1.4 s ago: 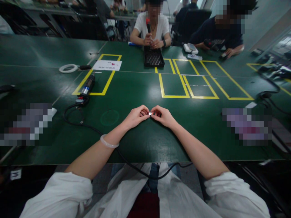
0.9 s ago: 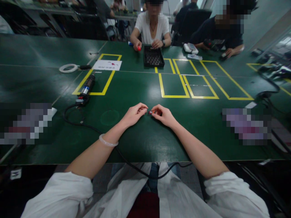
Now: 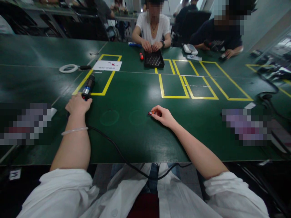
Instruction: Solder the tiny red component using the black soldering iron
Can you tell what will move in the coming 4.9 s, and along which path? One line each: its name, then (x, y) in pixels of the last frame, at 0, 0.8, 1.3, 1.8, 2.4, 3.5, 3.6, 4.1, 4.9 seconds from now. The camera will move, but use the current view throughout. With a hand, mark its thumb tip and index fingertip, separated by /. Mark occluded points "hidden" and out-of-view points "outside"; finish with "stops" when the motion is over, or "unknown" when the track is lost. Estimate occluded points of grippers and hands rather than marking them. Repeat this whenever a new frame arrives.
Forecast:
black corded soldering tool with blue label: (87, 89) (126, 93) (144, 99) (150, 102) (151, 101) (90, 88) (79, 88) (75, 89) (76, 90)
tiny red component: (150, 113) (151, 113) (151, 113) (150, 115) (148, 115) hidden hidden (77, 99) (82, 93)
left hand: (93, 99)/(82, 96) (130, 107)/(124, 99) (146, 116)/(143, 102) (149, 118)/(149, 105) (149, 116)/(147, 104) (93, 98)/(85, 92) (84, 98)/(77, 93) (82, 101)/(75, 95) (86, 95)/(83, 92)

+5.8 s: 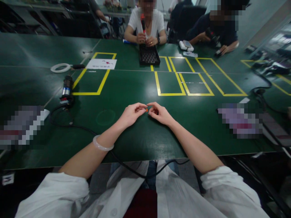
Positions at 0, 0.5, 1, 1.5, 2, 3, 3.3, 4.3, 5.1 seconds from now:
right hand: (150, 114)/(147, 107) (146, 116)/(146, 113) (146, 114)/(147, 113) (147, 113)/(148, 113) (147, 115)/(147, 112) (147, 115)/(147, 112) (147, 114)/(147, 112) (153, 105)/(151, 108) (147, 115)/(148, 112)

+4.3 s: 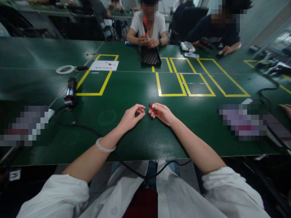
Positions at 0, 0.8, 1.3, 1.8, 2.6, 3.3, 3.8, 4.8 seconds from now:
black corded soldering tool with blue label: (70, 91) (70, 91) (72, 86) (72, 90) (137, 96) (147, 100) stops
tiny red component: (151, 106) (146, 112) stops
left hand: (145, 114)/(145, 109) (143, 111)/(143, 109) (83, 97)/(70, 92) (83, 102)/(69, 97) (138, 112)/(135, 102) (147, 116)/(146, 104) (150, 115)/(146, 103) (150, 114)/(145, 101)
right hand: (153, 105)/(151, 108) (147, 115)/(148, 112) (147, 114)/(147, 112) (147, 115)/(147, 112) (149, 113)/(150, 109) (150, 114)/(150, 113) (151, 113)/(150, 113) (151, 112)/(150, 112)

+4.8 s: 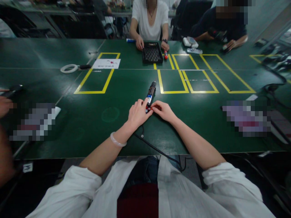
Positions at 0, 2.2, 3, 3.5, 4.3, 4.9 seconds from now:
black corded soldering tool with blue label: (150, 96) (86, 85) stops
tiny red component: (149, 109) (88, 95) (150, 110) stops
left hand: (151, 111)/(147, 99) (91, 94)/(85, 93) (152, 109)/(154, 103) (148, 105)/(151, 106) (151, 112)/(150, 108) (151, 111)/(149, 108)

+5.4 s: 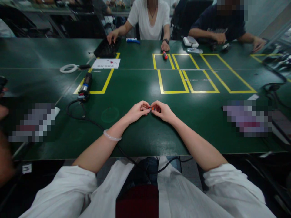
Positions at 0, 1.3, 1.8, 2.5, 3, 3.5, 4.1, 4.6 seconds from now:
black corded soldering tool with blue label: (85, 86) (85, 86) (85, 86) (85, 86) (85, 86) (107, 90) (149, 97) (149, 98)
tiny red component: (151, 108) (150, 110) (150, 109) (154, 103) (151, 106) (149, 108) (153, 106) (151, 108)
left hand: (151, 111)/(149, 108) (148, 105)/(148, 109) (149, 105)/(149, 109) (143, 102)/(143, 103) (89, 100)/(82, 93) unknown
right hand: (152, 112)/(151, 109) (152, 113)/(151, 111) (153, 113)/(152, 110) (154, 106)/(156, 103) (152, 109)/(153, 106) (151, 110)/(152, 108) (154, 108)/(155, 107) (152, 111)/(152, 109)

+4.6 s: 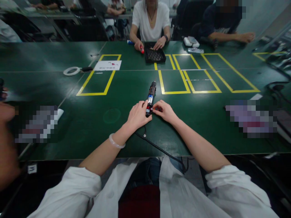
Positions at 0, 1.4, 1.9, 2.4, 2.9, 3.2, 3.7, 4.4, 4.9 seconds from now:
black corded soldering tool with blue label: (151, 99) (129, 93) (89, 88) (85, 88) (85, 88) (84, 87) (85, 87) (82, 88) (82, 88)
tiny red component: (152, 109) (125, 105) (88, 99) (85, 98) (86, 99) (85, 98) (84, 98) (108, 91) (152, 112)
left hand: (150, 115)/(148, 101) (129, 105)/(123, 95) (94, 99)/(84, 94) (89, 100)/(80, 97) (89, 100)/(81, 97) (88, 100)/(81, 97) (88, 99)/(81, 98) (110, 93)/(109, 91) (155, 108)/(158, 100)

